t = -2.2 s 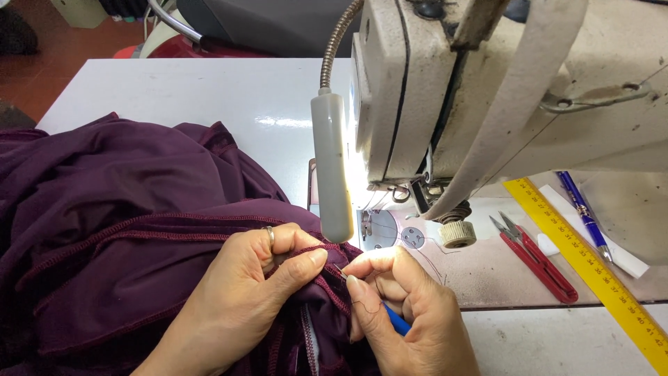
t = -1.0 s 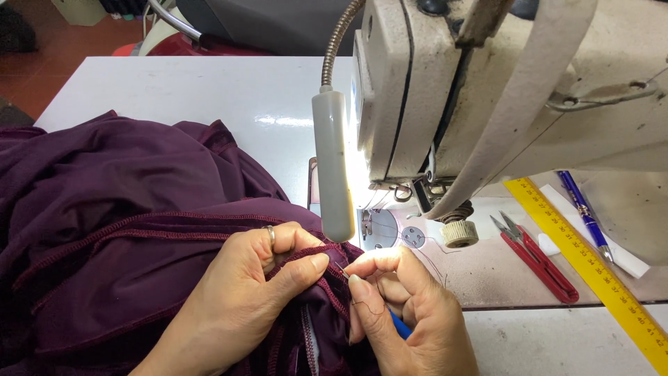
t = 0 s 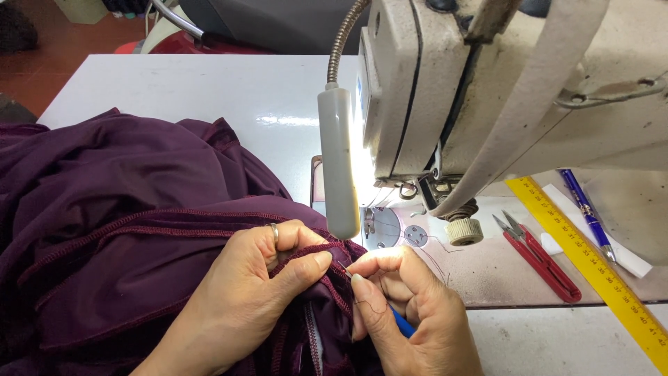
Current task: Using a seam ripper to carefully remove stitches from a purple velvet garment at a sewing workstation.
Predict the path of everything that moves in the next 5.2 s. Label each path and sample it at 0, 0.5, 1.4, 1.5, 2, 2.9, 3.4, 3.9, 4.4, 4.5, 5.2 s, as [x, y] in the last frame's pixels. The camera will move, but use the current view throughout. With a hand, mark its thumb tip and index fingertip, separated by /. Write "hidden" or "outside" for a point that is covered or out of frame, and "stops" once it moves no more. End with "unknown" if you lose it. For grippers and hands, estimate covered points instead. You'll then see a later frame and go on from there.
blue seam ripper: [396, 316] [394, 315] [400, 318] [408, 319] [392, 312] [396, 315] [397, 320] [389, 315] [416, 319] [416, 313] [411, 270]
left hand: [332, 254]/[332, 276] [332, 256]/[332, 277] [319, 251]/[321, 274] [317, 247]/[305, 267] [323, 240]/[309, 271] [326, 241]/[309, 272] [326, 240]/[309, 274] [329, 244]/[319, 273] [328, 240]/[304, 275] [328, 243]/[311, 275] [330, 246]/[308, 278]
right hand: [357, 285]/[351, 278] [353, 284]/[352, 281] [358, 283]/[347, 259] [368, 279]/[353, 258] [352, 284]/[340, 272] [357, 283]/[342, 270] [355, 281]/[343, 275] [347, 284]/[344, 278] [376, 267]/[355, 262] [390, 262]/[372, 259] [380, 265]/[391, 271]

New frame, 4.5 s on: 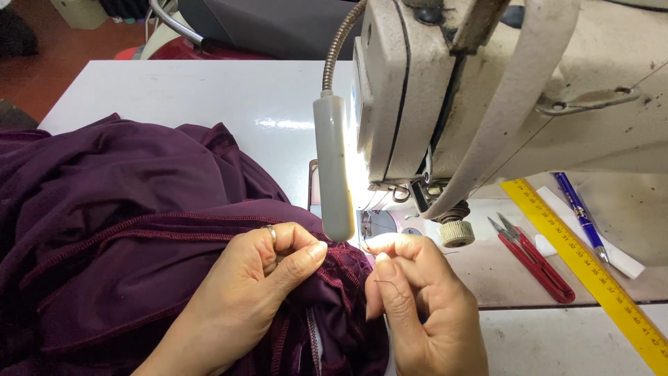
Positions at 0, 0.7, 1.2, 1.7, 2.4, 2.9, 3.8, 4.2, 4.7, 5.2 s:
purple velvet garment: [160, 247] [155, 256] [149, 261] [146, 262] [135, 245] [151, 232] stops
blue seam ripper: [410, 313] [405, 272] [367, 287] [421, 293] [398, 289] [381, 287] [381, 290] [372, 289] [382, 292] [383, 295]
left hand: [324, 245]/[307, 278] [326, 249]/[305, 280] [331, 255]/[316, 285] [325, 252]/[299, 282] [299, 220]/[311, 235] [300, 223]/[306, 249] [304, 231]/[314, 254] [304, 231]/[314, 254] [305, 231]/[317, 254] [306, 234]/[320, 253]
right hand: [384, 264]/[367, 261] [375, 267]/[386, 273] [335, 285]/[347, 279] [379, 285]/[390, 292] [334, 254]/[307, 263] [342, 248]/[338, 298] [343, 251]/[324, 253] [335, 265]/[324, 258] [344, 255]/[330, 260] [343, 257]/[339, 276]

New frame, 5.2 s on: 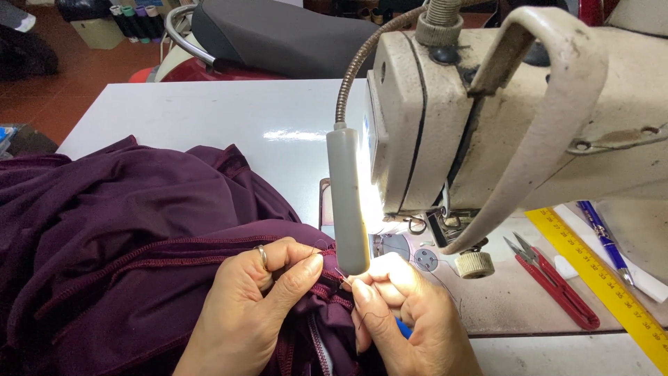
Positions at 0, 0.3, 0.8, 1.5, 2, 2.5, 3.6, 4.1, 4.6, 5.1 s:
purple velvet garment: [165, 261] [167, 261] [168, 261] [163, 282] [161, 276] [165, 273] stops
blue seam ripper: [400, 326] [405, 327] [409, 327] [416, 316] [415, 320] [408, 343] [402, 342] stops
left hand: [320, 261]/[334, 281] [320, 260]/[333, 284] [321, 263]/[334, 285] [351, 320]/[351, 316] [316, 284]/[318, 301] [314, 287]/[320, 314] stops
right hand: [358, 286]/[353, 305] [363, 281]/[356, 300] [365, 282]/[354, 297] [369, 319]/[365, 310] [365, 311]/[359, 284] [361, 313]/[348, 278] [357, 315]/[344, 279] stops

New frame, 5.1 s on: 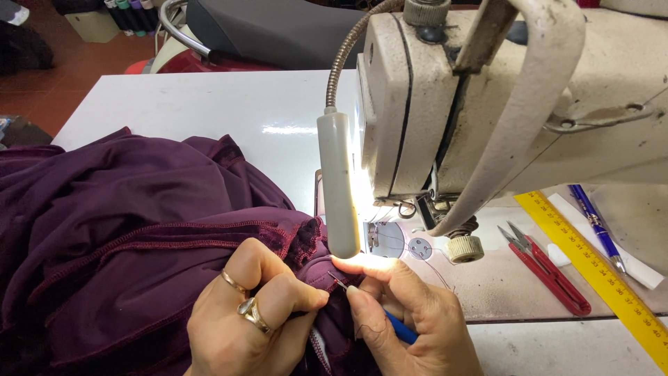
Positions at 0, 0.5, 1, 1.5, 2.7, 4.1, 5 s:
left hand: [310, 272]/[315, 300] [313, 273]/[314, 300] [313, 272]/[314, 302] [312, 274]/[314, 301] [315, 274]/[316, 298] [332, 278]/[327, 265] [329, 280]/[335, 280]
right hand: [352, 298]/[336, 265] [350, 302]/[335, 266] [350, 301]/[335, 265] [350, 300]/[335, 264] [342, 300]/[334, 263] [366, 283]/[345, 263] [364, 286]/[344, 262]

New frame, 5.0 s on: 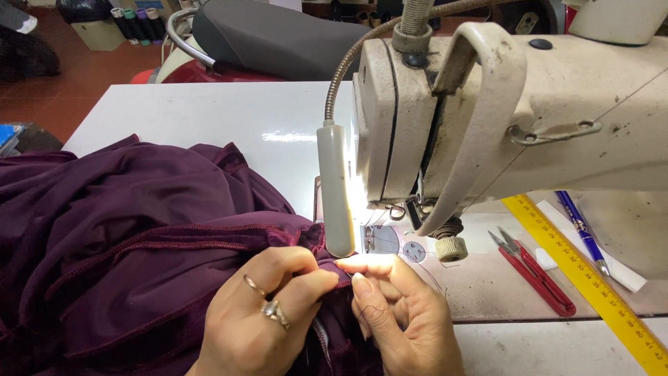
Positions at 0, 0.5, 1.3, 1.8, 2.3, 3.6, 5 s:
purple velvet garment: [168, 259] [172, 258] [179, 256] stops
blue seam ripper: hidden hidden [403, 328] [402, 331] [401, 334] [394, 330] [390, 332]
left hand: [326, 276]/[332, 277] [333, 300]/[350, 290] [319, 282]/[329, 296] [321, 276]/[337, 289] [325, 280]/[337, 295] [338, 285]/[339, 299] [324, 283]/[335, 301]
right hand: [359, 284]/[340, 263] [365, 271]/[344, 281] [362, 289]/[339, 270] [365, 289]/[339, 272] [355, 297]/[339, 274] [351, 296]/[339, 277] [349, 302]/[341, 276]

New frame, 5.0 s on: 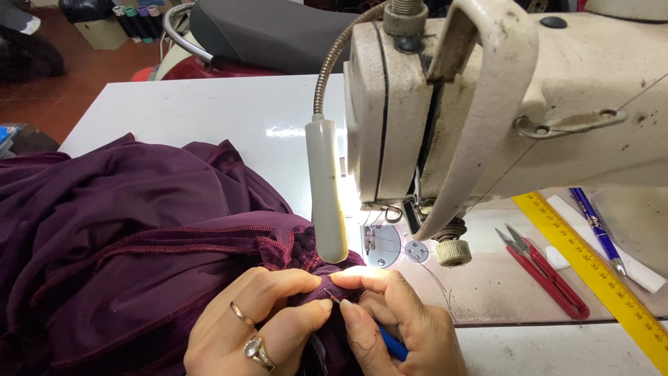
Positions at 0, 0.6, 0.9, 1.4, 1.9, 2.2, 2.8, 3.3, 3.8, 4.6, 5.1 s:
left hand: [314, 293]/[328, 311] [313, 301]/[326, 310] [317, 303]/[328, 309] [315, 296]/[330, 310] [321, 291]/[328, 311] [323, 298]/[330, 309] [323, 296]/[329, 314] [325, 302]/[332, 318] [316, 312]/[334, 322] [323, 295]/[322, 283] [317, 285]/[319, 290]
right hand: [346, 308]/[338, 280] [345, 307]/[337, 280] [344, 305]/[336, 281] [342, 307]/[335, 281] [348, 306]/[335, 279] [344, 307]/[335, 277] [343, 306]/[334, 279] [358, 292]/[325, 279] [361, 287]/[325, 282] [354, 297]/[325, 276] [354, 294]/[330, 273]

